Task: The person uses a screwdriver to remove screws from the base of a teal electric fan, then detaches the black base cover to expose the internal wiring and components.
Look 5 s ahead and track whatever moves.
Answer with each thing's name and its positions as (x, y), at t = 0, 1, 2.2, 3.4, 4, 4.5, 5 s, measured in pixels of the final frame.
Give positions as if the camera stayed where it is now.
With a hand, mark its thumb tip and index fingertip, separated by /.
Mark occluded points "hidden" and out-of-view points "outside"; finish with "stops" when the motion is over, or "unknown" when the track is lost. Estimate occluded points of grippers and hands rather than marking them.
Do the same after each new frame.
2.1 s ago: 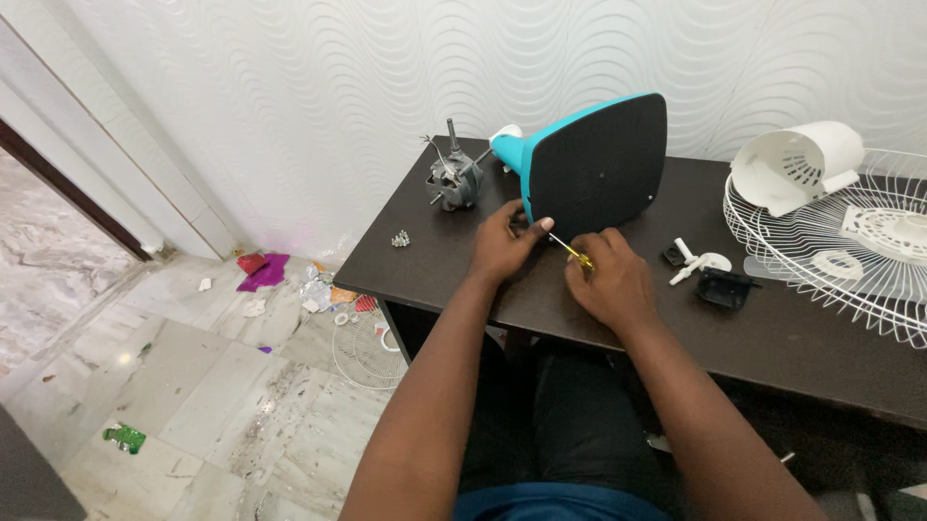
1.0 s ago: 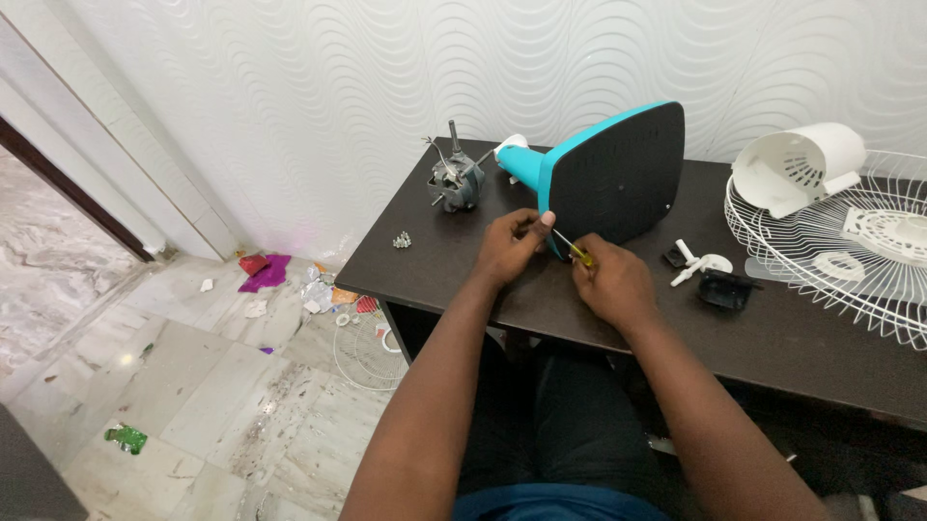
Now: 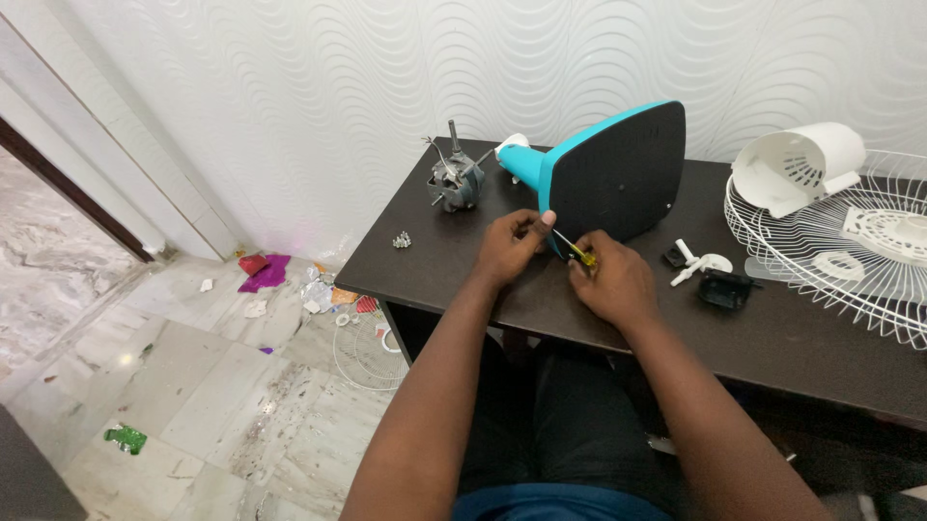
left hand: (554, 216)/(548, 230) (553, 213)/(547, 228) (559, 254)/(558, 246) (425, 256)/(407, 262) (412, 252)/(379, 263) (404, 251)/(378, 261) (412, 250)/(379, 264)
right hand: (571, 266)/(582, 250) (569, 266)/(583, 256) (565, 255)/(567, 244) (561, 261)/(570, 259) stops

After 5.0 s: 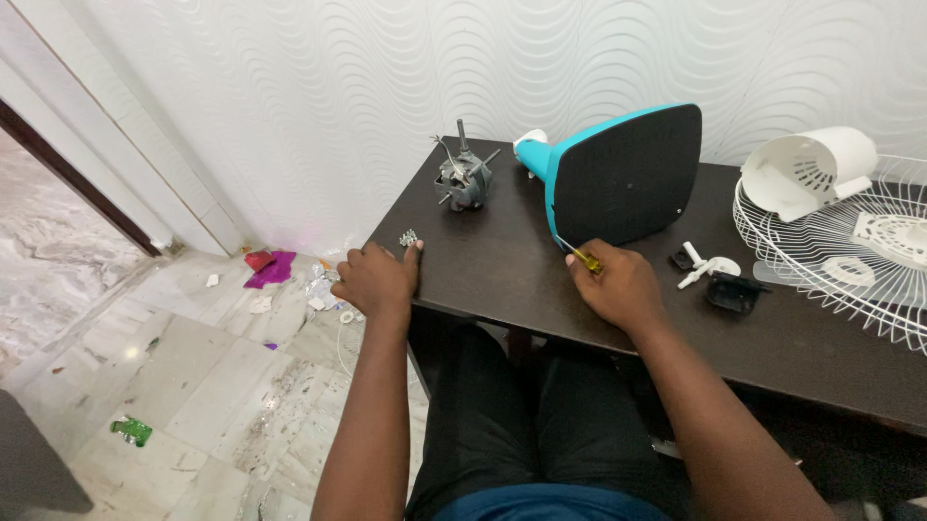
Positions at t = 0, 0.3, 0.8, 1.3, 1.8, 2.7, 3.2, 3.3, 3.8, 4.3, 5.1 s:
yellow-handled screwdriver: (584, 258) (591, 251) (595, 232) (622, 229) (637, 233) (638, 236) (625, 239) (625, 239) (626, 239) (627, 240) (630, 233)
black base cover: (627, 179) (627, 179) (627, 178) (580, 173) (573, 171) (568, 173) (558, 173) (558, 173) (558, 173) (557, 174) (572, 185)
left hand: (418, 247)/(385, 261) (450, 248)/(428, 254) (580, 245)/(547, 225) (522, 211)/(503, 197) (506, 199)/(491, 192) (495, 190)/(495, 183) (481, 187)/(494, 196) (479, 187)/(494, 193) (477, 187)/(495, 191) (475, 186)/(493, 188) (480, 186)/(491, 184)
right hand: (570, 259)/(578, 259) (585, 261)/(594, 244) (593, 242)/(599, 229) (617, 241)/(635, 225) (634, 240)/(645, 239) (636, 240)/(645, 236) (623, 236)/(633, 242) (624, 239)/(636, 245) (624, 233)/(643, 234) (626, 252)/(643, 217) (617, 246)/(631, 252)

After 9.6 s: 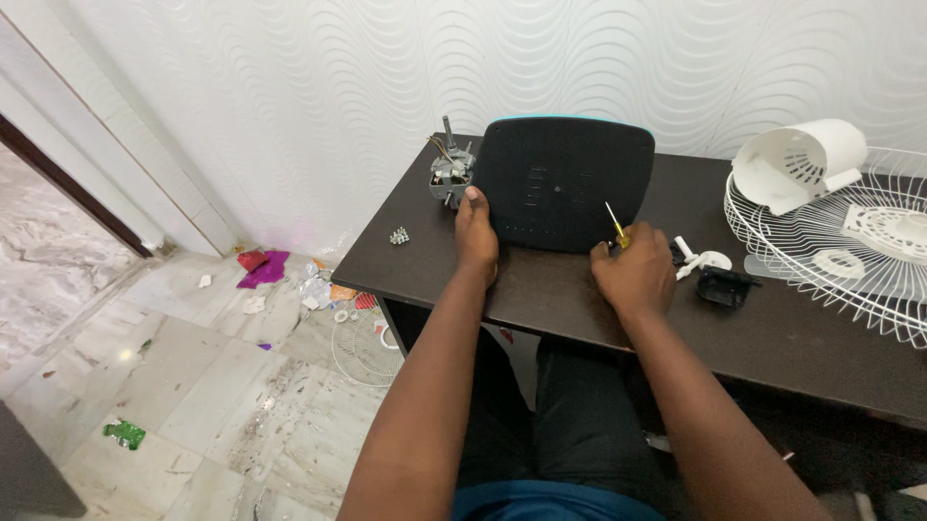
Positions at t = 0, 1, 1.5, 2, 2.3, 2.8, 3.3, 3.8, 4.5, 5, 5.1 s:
yellow-handled screwdriver: (618, 229) (612, 237) (613, 233) (623, 229) (616, 233) (606, 237) (596, 246) stops
left hand: (470, 186)/(484, 185) (483, 187)/(485, 191) (481, 188)/(482, 191) (485, 189)/(478, 190) (520, 201)/(499, 189) (569, 249)/(579, 241) (490, 249)/(483, 249) (441, 236)/(433, 247) (441, 249)/(417, 258) (439, 251)/(402, 266) (436, 251)/(400, 270)
right hand: (602, 247)/(627, 242) (612, 246)/(621, 244) (609, 253)/(619, 243) (612, 249)/(621, 237) (596, 239)/(609, 239) (586, 247)/(599, 238) (582, 255)/(594, 251) stops

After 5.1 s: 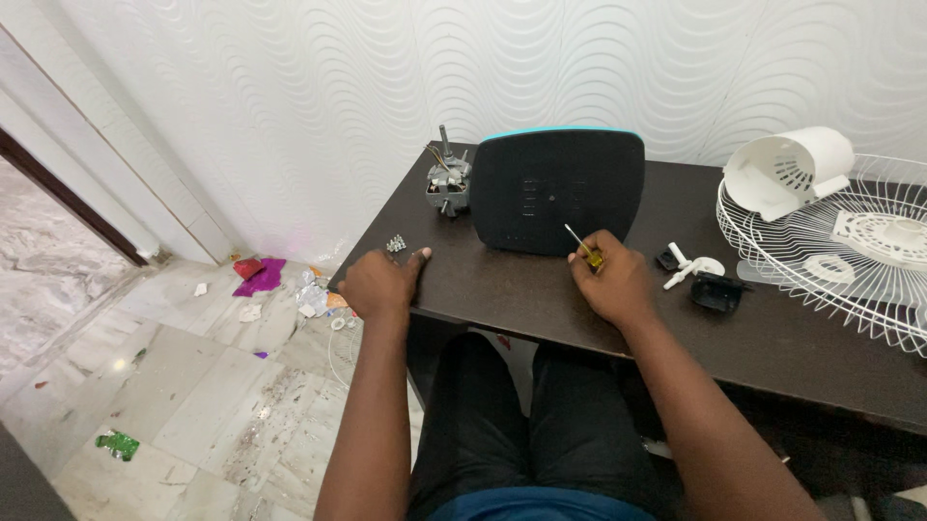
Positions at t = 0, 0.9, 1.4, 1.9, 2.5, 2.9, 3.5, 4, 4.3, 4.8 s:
yellow-handled screwdriver: (587, 250) (586, 250) (603, 235) (615, 233) stops
left hand: (429, 255)/(393, 274) (413, 242)/(384, 263) (424, 240)/(397, 264) (414, 254)/(389, 244) (416, 255)/(392, 237) (416, 255)/(394, 240) (416, 255)/(398, 245) (417, 254)/(400, 248) (417, 254)/(391, 240) (416, 254)/(391, 239)
right hand: (570, 256)/(583, 255) (571, 257)/(584, 254) (590, 249)/(596, 247) (603, 247)/(608, 244) stops

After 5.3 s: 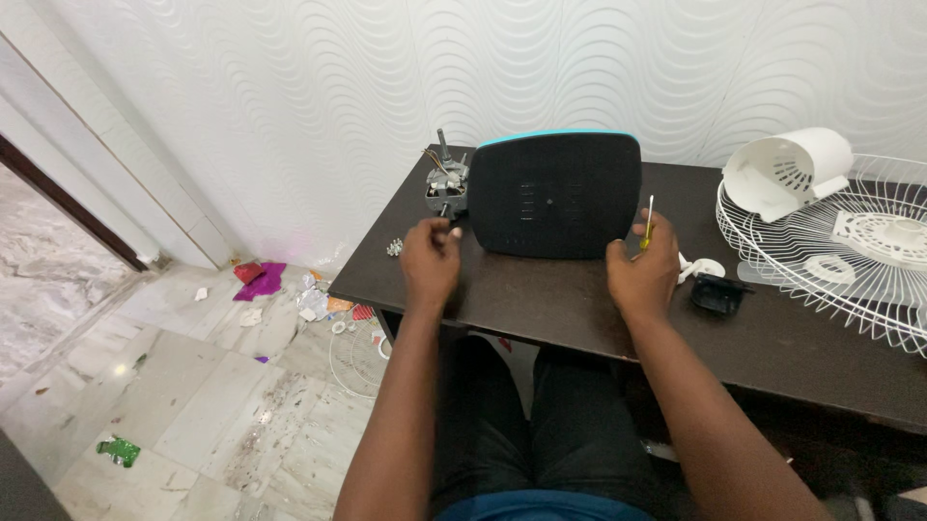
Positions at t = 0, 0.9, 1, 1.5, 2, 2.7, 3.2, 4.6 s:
yellow-handled screwdriver: (646, 230) (644, 232) (646, 230) (643, 231) (653, 230) (672, 238) (691, 222) (747, 307)
black base cover: (552, 197) (558, 197) (557, 196) (559, 201) (563, 196) (572, 200) (588, 221) (731, 244)
left hand: (456, 235)/(444, 225) (476, 215)/(473, 217) (475, 214)/(474, 216) (471, 216)/(474, 220) (477, 215)/(476, 220) (493, 227)/(480, 213) (476, 214)/(489, 224) (621, 217)/(610, 220)
right hand: (617, 249)/(647, 217) (610, 242)/(642, 209) (611, 250)/(643, 220) (608, 244)/(647, 222) (616, 243)/(653, 215) (643, 236)/(667, 209) (689, 227)/(676, 222) (801, 278)/(753, 265)

